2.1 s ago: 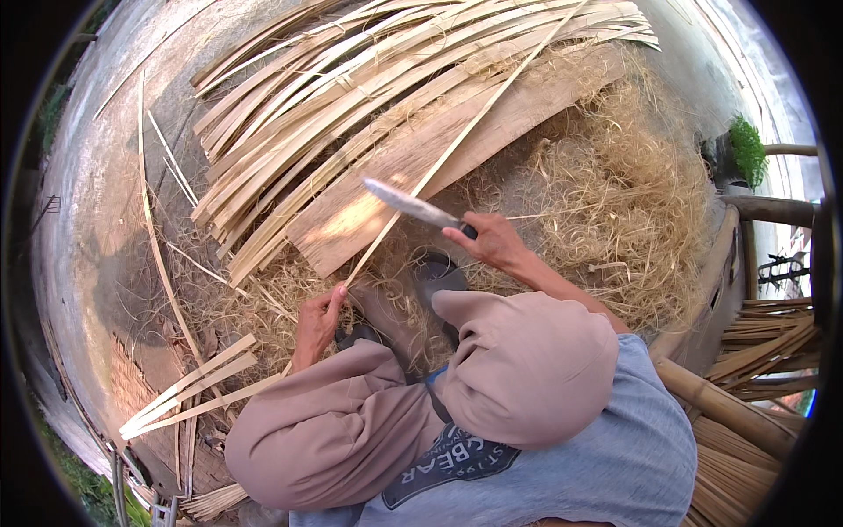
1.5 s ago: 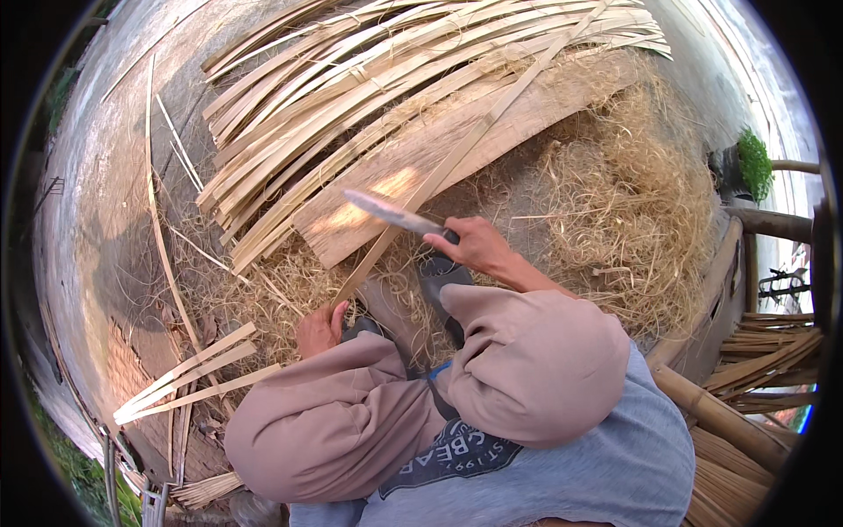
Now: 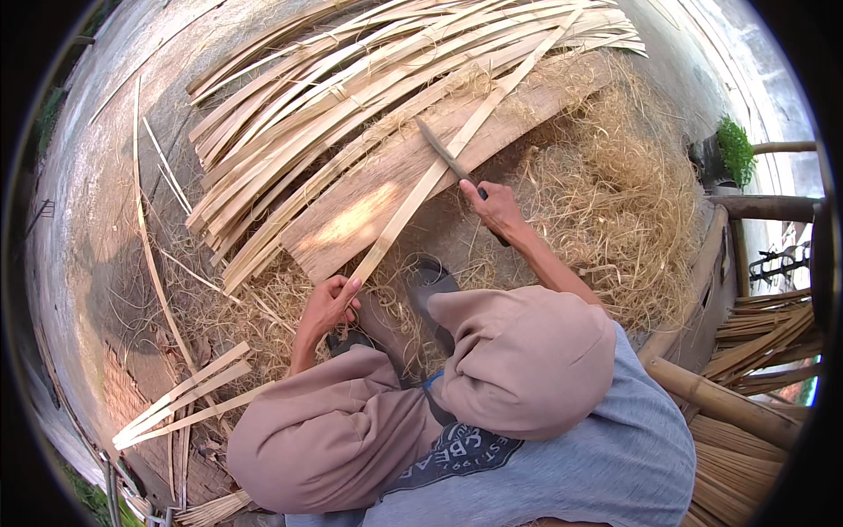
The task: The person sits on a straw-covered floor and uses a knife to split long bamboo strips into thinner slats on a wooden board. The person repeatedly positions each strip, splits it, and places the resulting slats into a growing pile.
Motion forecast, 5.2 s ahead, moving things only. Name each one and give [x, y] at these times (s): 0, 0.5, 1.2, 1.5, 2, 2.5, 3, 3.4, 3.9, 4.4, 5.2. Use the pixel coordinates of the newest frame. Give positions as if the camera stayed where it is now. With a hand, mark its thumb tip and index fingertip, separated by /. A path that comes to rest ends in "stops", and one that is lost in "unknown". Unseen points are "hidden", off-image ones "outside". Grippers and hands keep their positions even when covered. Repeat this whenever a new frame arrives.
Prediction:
black-handled knife: [458, 171] [472, 156] [383, 267] [551, 117] [476, 136] [523, 122] [500, 146] [487, 159] [511, 130] [416, 240] [425, 204]
long pale bamboo strip: [421, 190] [407, 214] [396, 215] [413, 201] [411, 198] [414, 203] [414, 200] [409, 204] [401, 223] [403, 216] [394, 217]
left hand: [358, 274]/[354, 302] [360, 300]/[349, 277] [344, 287]/[348, 283] [347, 278]/[356, 285] [344, 284]/[343, 299] [337, 308]/[343, 311] [352, 297]/[346, 282] [333, 317]/[331, 306] [316, 357]/[304, 335] [362, 286]/[359, 272] [343, 304]/[345, 303]
right hand: [460, 185]/[481, 207] [475, 165]/[491, 192] [409, 279]/[437, 272] [547, 119]/[553, 149] [483, 153]/[505, 174] [521, 123]/[535, 153] [501, 156]/[515, 181] [489, 173]/[505, 193] [512, 139]/[532, 165] [440, 260]/[462, 257] [448, 226]/[474, 226]

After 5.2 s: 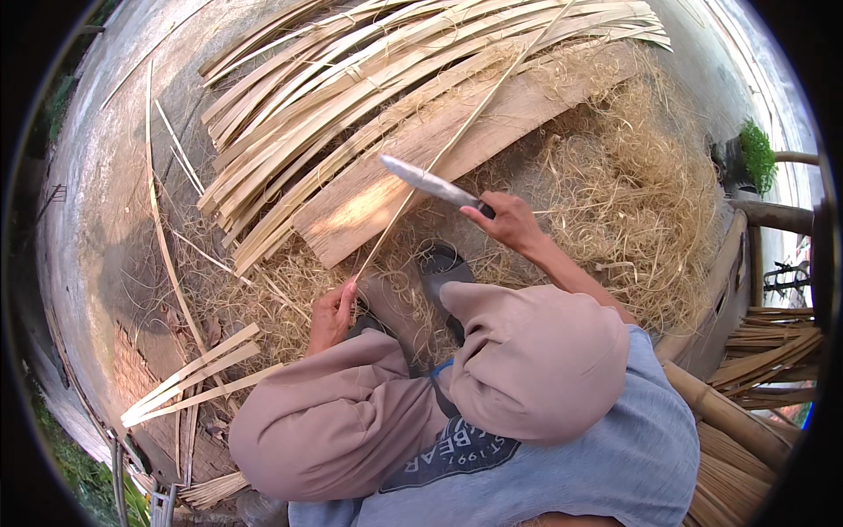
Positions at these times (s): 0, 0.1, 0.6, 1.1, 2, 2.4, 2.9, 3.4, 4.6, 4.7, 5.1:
black-handled knife: [441, 188] [550, 106] [491, 143] [516, 127] [437, 180] [444, 168] [513, 137] [454, 175] [549, 107] [512, 108] [555, 157]
long pale bamboo strip: [408, 200] [411, 193] [406, 205] [403, 217] [395, 220] [392, 217] [385, 242] [376, 247] [367, 257] [363, 261] [356, 239]
left hand: [353, 289]/[355, 287] [340, 293]/[347, 299] [335, 302]/[341, 318] [327, 318]/[334, 341] [363, 271]/[361, 299] [362, 272]/[358, 302] [330, 314]/[328, 343] [310, 341]/[314, 361] [294, 362]/[299, 374] [294, 363]/[298, 374] [292, 340]/[294, 342]
right hand: [464, 212]/[491, 213] [536, 122]/[549, 149] [480, 178]/[500, 194] [518, 140]/[531, 166] [464, 190]/[487, 205] [453, 207]/[478, 216] [498, 166]/[517, 187] [483, 183]/[509, 187] [536, 112]/[549, 136] [534, 120]/[549, 140] [552, 151]/[538, 179]

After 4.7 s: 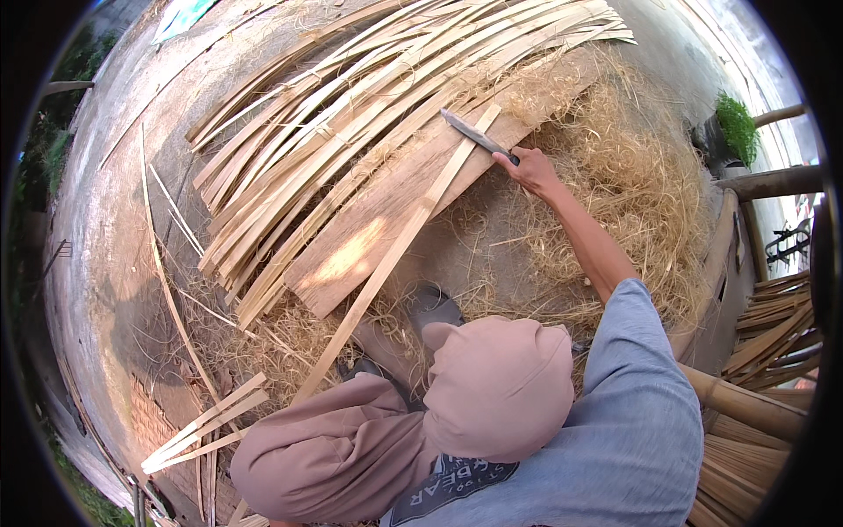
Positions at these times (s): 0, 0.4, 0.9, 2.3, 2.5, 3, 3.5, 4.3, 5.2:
black-handled knife: [481, 140] [526, 182] [484, 165] [404, 241] [450, 167] [452, 221] [425, 261] [424, 266] [439, 258]
long pale bamboo strip: [360, 306] [348, 286] [364, 308] [362, 302] [355, 315] [354, 306] stops
left hand: [304, 405]/[309, 415] [298, 383]/[301, 385] [356, 334]/[342, 317] [358, 321]/[348, 323] [354, 331]/[343, 331] [351, 327]/[337, 322] [349, 327]/[336, 322] [351, 326]/[337, 319] [347, 323]/[338, 312]
right hand: [502, 148]/[522, 164] [522, 176]/[513, 205] [478, 178]/[496, 197] [426, 259]/[455, 258] [473, 184]/[499, 198] [463, 222]/[463, 238] [440, 260]/[452, 282] [441, 267]/[452, 288] [445, 275]/[456, 296]

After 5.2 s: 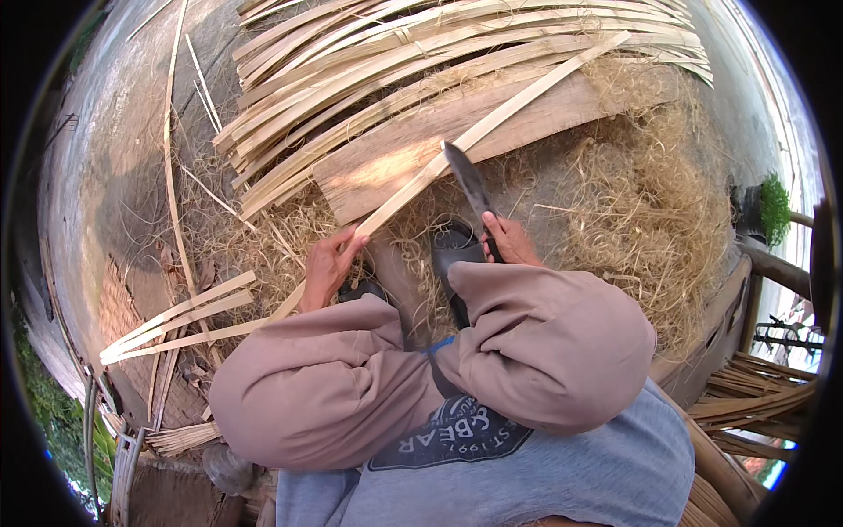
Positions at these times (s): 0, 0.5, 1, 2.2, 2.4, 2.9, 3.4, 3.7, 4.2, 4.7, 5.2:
black-handled knife: [478, 200] [486, 170] [456, 202] [497, 137] [485, 160] [554, 130] [487, 154] [535, 134] [515, 143] [537, 134] [495, 158]
long pale bamboo strip: [374, 221] [385, 218] [393, 215] [380, 219] [374, 224] [365, 244] [365, 233] [344, 246] [349, 248] [352, 251] [364, 237]
left hand: [362, 239]/[354, 226] [383, 229]/[371, 217] [394, 220]/[389, 214] [360, 242]/[363, 232] [336, 264]/[341, 250] [351, 265]/[341, 265] [364, 237]/[353, 256] [319, 276]/[311, 291] [350, 245]/[345, 267] [348, 252]/[340, 277] [383, 233]/[375, 212]
right hand: [480, 218]/[482, 244] [490, 218]/[492, 185] [505, 205]/[519, 198] [512, 171]/[532, 186] [503, 186]/[525, 197] [554, 140]/[560, 167] [489, 177]/[506, 193] [525, 159]/[537, 179] [518, 161]/[530, 184] [556, 152]/[567, 173] [498, 182]/[509, 200]

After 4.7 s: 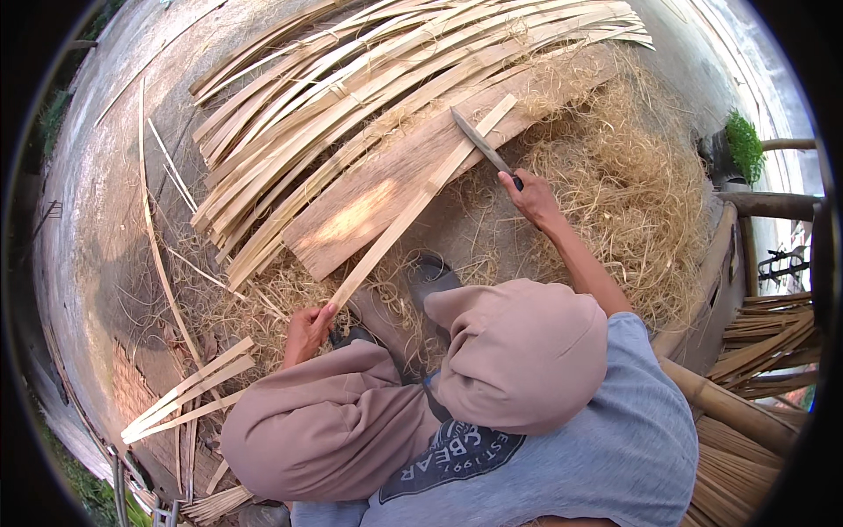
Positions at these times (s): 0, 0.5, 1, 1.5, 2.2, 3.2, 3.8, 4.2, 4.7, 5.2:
black-handled knife: [489, 152] [452, 186] [452, 177] [510, 128] [471, 165] [429, 207] [561, 184] [524, 153] [386, 266] [402, 214]
long pale bamboo strip: [337, 302] [345, 287] [348, 279] [352, 276] [357, 278] [356, 273] [370, 205] [337, 264] [337, 281] [342, 284]
left hand: [334, 303]/[332, 327] [361, 279]/[350, 261] [355, 272]/[353, 266] [358, 271]/[354, 266] [355, 275]/[357, 275] [356, 269]/[360, 272] [405, 182]/[396, 195] [342, 245]/[346, 278] [338, 280]/[336, 294] [343, 281]/[340, 295]
right hand: [509, 164]/[527, 181] [458, 209]/[475, 222] [474, 206]/[492, 215] [505, 143]/[514, 166] [494, 185]/[513, 200] [467, 208]/[489, 213] [571, 173]/[550, 185] [526, 157]/[522, 182] [421, 257]/[449, 252] [434, 217]/[461, 219]

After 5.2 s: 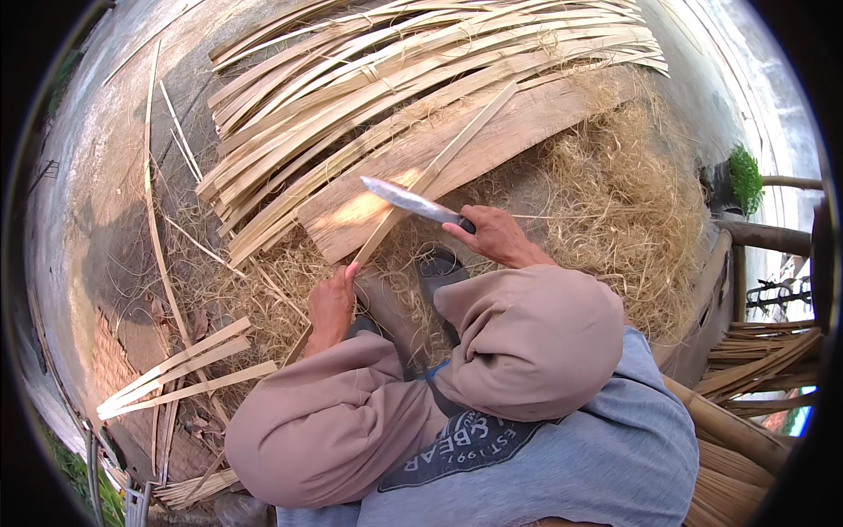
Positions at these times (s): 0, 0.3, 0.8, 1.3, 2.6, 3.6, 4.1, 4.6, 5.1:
black-handled knife: [421, 206] [417, 213] [481, 154] [409, 245] [512, 156] [415, 258] [484, 185] [480, 171] [478, 161]
long pale bamboo strip: [352, 270] [350, 272] [353, 274] [358, 268] [354, 275] [347, 274] [330, 300] [359, 272] [358, 273]
left hand: [354, 267]/[347, 281] [350, 270]/[343, 284] [359, 275]/[354, 267] [368, 263]/[357, 253] [358, 276]/[349, 268] [359, 269]/[349, 262] [304, 349]/[291, 335] [370, 271]/[361, 256] [373, 267]/[367, 258]
right hand: [454, 212]/[478, 217] [449, 215]/[474, 217] [483, 167]/[498, 190] [445, 248]/[466, 248] [516, 163]/[517, 181] [450, 246]/[457, 264] [481, 191]/[486, 209] [472, 212]/[485, 206] [505, 195]/[519, 193]

